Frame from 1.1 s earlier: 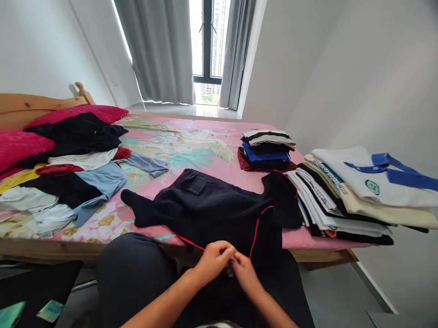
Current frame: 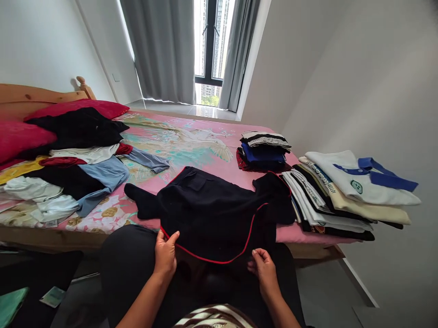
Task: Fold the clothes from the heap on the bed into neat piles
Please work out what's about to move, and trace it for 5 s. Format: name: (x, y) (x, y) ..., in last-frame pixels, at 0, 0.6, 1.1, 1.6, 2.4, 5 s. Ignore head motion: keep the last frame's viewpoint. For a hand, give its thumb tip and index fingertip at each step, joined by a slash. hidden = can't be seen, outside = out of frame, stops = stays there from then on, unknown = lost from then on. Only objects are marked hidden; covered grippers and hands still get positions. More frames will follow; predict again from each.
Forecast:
navy cardigan with red trim: (216, 216) (222, 209) (222, 205) (223, 207) (230, 188) (208, 186)
left hand: (180, 231)/(172, 221) (186, 247)/(196, 230) (187, 233)/(185, 231) (187, 218)/(186, 224) (222, 243)/(219, 227) unknown
right hand: (252, 250)/(255, 252) (206, 253)/(200, 236) (218, 224)/(214, 220) (209, 232)/(206, 223) (225, 143)/(218, 149) (255, 214)/(254, 217)

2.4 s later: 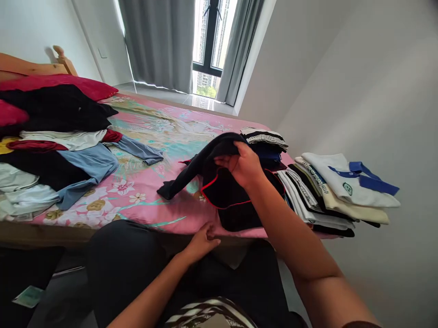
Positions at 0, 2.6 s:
navy cardigan with red trim: (229, 185) (205, 182)
right hand: (232, 139)/(224, 144) (252, 211)/(250, 214)

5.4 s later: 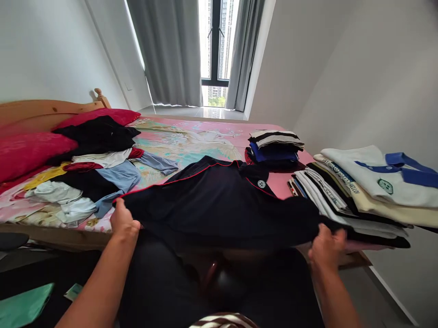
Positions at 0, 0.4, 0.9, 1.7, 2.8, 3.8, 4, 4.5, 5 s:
left hand: (126, 196)/(135, 198) (209, 238)/(212, 225) (209, 234)/(211, 230) (217, 233)/(216, 231) (217, 234)/(220, 225) (206, 222)/(209, 222) stops
right hand: (313, 221)/(308, 216) (248, 248)/(244, 244) (220, 234)/(221, 233) (223, 232)/(221, 231) (221, 233)/(222, 234) (247, 178)/(253, 172) (247, 180)/(251, 175) (242, 158)/(243, 156) (199, 170)/(201, 173)

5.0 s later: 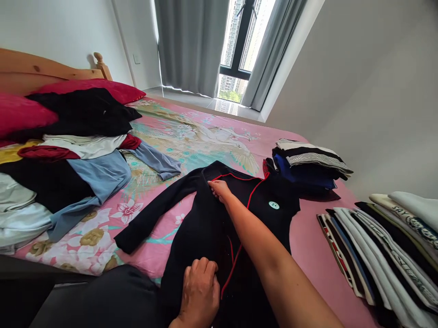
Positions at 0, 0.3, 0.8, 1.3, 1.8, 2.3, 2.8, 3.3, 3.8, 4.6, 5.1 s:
navy cardigan with red trim: (229, 237) (230, 238) (236, 239) (240, 236) (238, 232) (238, 234) (240, 234) (240, 233) (244, 241) (247, 255) (248, 253)
left hand: (210, 275)/(217, 275) (211, 275)/(218, 275) (218, 282)/(226, 282) (241, 235)/(242, 233) (234, 223)/(227, 214) (233, 224)/(227, 215) (231, 215)/(230, 215) (238, 244)/(243, 230) (177, 286)/(203, 272) outside (241, 284)/(246, 283)
right hand: (208, 181)/(210, 186) (237, 163)/(235, 163) (239, 220)/(248, 224) (251, 236)/(252, 240) (246, 233)/(247, 234) (249, 233)/(249, 234) (254, 231)/(253, 235) (246, 226)/(243, 231) outside/(304, 309) outside (257, 302)/(256, 296)

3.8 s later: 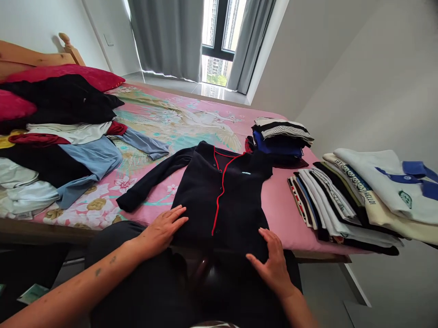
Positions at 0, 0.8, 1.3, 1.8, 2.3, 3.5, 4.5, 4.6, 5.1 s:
navy cardigan with red trim: (220, 196) (223, 204) (223, 204) (223, 203) (220, 199) (218, 202) (225, 198) stops
left hand: (169, 230)/(189, 219) (161, 265)/(164, 268) (218, 223)/(221, 222) (214, 227)/(220, 223) (209, 227)/(216, 222) (214, 225)/(214, 222) (221, 226)/(219, 220) stops
right hand: (252, 251)/(260, 231) (290, 293)/(283, 293) (227, 229)/(227, 227) (218, 234)/(225, 227) (218, 236)/(220, 223) (224, 224)/(219, 227) (226, 228)/(227, 228) (227, 227)/(227, 228) (228, 225)/(228, 229)

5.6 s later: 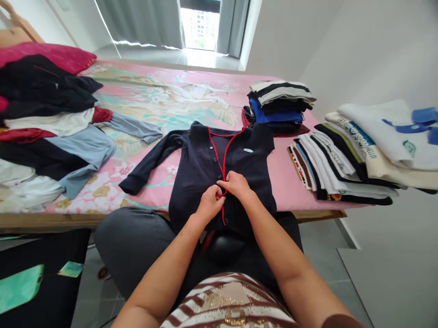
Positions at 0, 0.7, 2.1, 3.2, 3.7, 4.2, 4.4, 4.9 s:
left hand: (222, 198)/(220, 197) (221, 176)/(225, 174) (221, 177)/(223, 172) (218, 177)/(218, 176) (217, 177)/(217, 178) (219, 177)/(219, 176) (219, 176)/(219, 174) (217, 178)/(221, 173)
right hand: (219, 181)/(227, 180) (232, 177)/(234, 179) (229, 172)/(225, 178) (225, 178)/(223, 176) stops

